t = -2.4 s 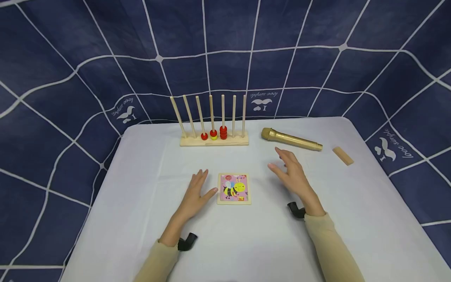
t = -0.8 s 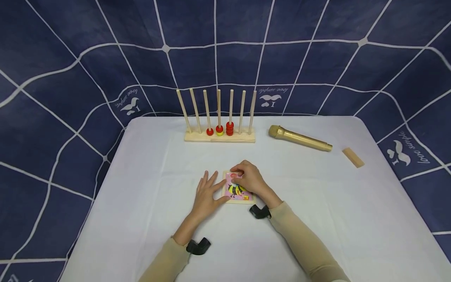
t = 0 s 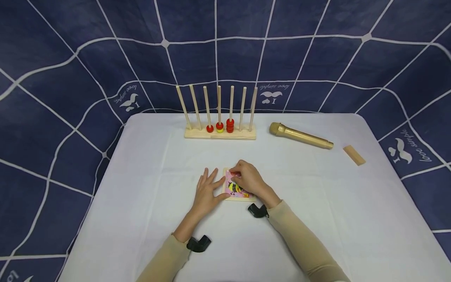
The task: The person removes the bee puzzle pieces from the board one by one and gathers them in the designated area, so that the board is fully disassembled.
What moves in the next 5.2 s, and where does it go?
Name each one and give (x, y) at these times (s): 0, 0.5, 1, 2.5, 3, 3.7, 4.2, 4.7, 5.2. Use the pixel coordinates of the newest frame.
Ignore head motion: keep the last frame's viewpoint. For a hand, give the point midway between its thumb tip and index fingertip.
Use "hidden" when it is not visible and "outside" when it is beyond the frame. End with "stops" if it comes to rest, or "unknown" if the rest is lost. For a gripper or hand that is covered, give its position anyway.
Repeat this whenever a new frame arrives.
pink corner puzzle piece with red flower part: (230, 174) (230, 174) (230, 174) (230, 173) (230, 173) (229, 173) (233, 168) (270, 159) (274, 161)
left hand: (224, 188) (224, 189) (224, 188) (224, 187) (229, 193) (237, 201) stops
right hand: (228, 176) (229, 175) (229, 174) (227, 173) (228, 172) (228, 172) (233, 165) (270, 156) (274, 159)

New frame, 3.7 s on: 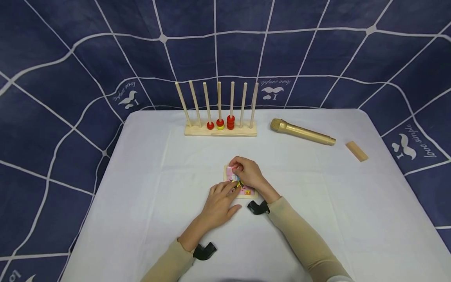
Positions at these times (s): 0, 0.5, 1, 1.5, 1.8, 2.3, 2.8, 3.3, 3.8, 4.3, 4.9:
pink corner puzzle piece with red flower part: (230, 171) (234, 166) (272, 156) (275, 159) stops
left hand: (238, 199) (238, 199) (237, 197) (237, 196) (237, 196) (237, 196) (232, 188) (229, 185) (228, 185) unknown
right hand: (229, 170) (234, 163) (271, 153) (275, 156) (276, 156) (275, 155) (261, 157) (239, 166) (233, 169) (233, 171) (233, 174)

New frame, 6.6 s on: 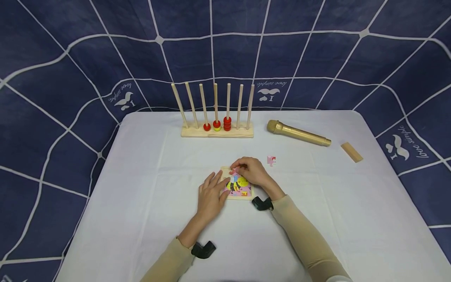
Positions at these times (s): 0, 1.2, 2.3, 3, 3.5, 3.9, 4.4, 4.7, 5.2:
pink edge puzzle piece with red markings: (235, 170) (236, 169) (284, 160) stops
right hand: (231, 170) (233, 166) (283, 157) (280, 151) (247, 163) (240, 171) (240, 178) (241, 178) (242, 174)

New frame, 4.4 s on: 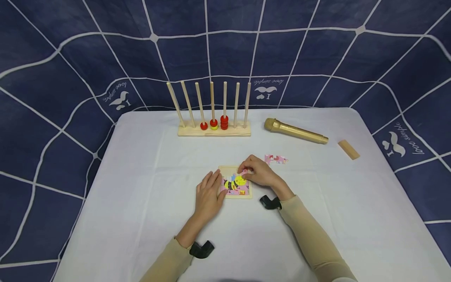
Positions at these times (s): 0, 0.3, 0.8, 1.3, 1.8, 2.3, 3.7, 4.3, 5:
pink corner puzzle piece with yellow tab: (245, 172) (244, 171) (244, 170) (243, 169) (266, 156) (294, 156) hidden (292, 160) (292, 160)
right hand: (238, 177) (239, 177) (239, 173) (238, 172) (264, 156) (295, 155) (268, 154) (227, 172) (225, 179)

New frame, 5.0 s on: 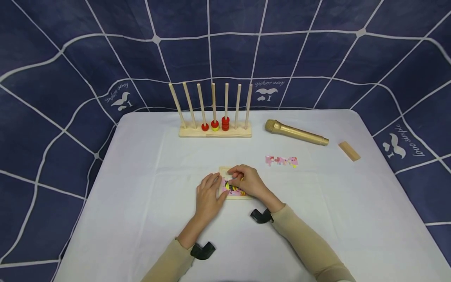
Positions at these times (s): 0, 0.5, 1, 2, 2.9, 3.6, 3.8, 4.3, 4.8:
pink edge puzzle piece with bee tail: (227, 183) (227, 184) (227, 183) (238, 177) (271, 169) stops
right hand: (226, 180) (225, 183) (225, 184) (238, 172) (273, 167) (272, 168) (272, 168) (256, 166) (233, 177)

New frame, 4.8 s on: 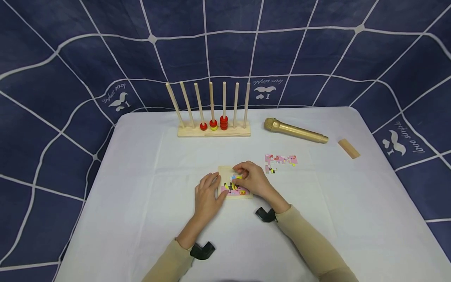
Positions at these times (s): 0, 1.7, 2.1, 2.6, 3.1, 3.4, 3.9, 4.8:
puzzle piece with blue wing and bee stripes: (235, 181) (236, 180) (236, 180) (234, 181) (234, 181) (236, 178) (276, 163) (281, 168)
right hand: (231, 177) (231, 181) (232, 181) (233, 179) (234, 178) (235, 175) (276, 160) (285, 167)

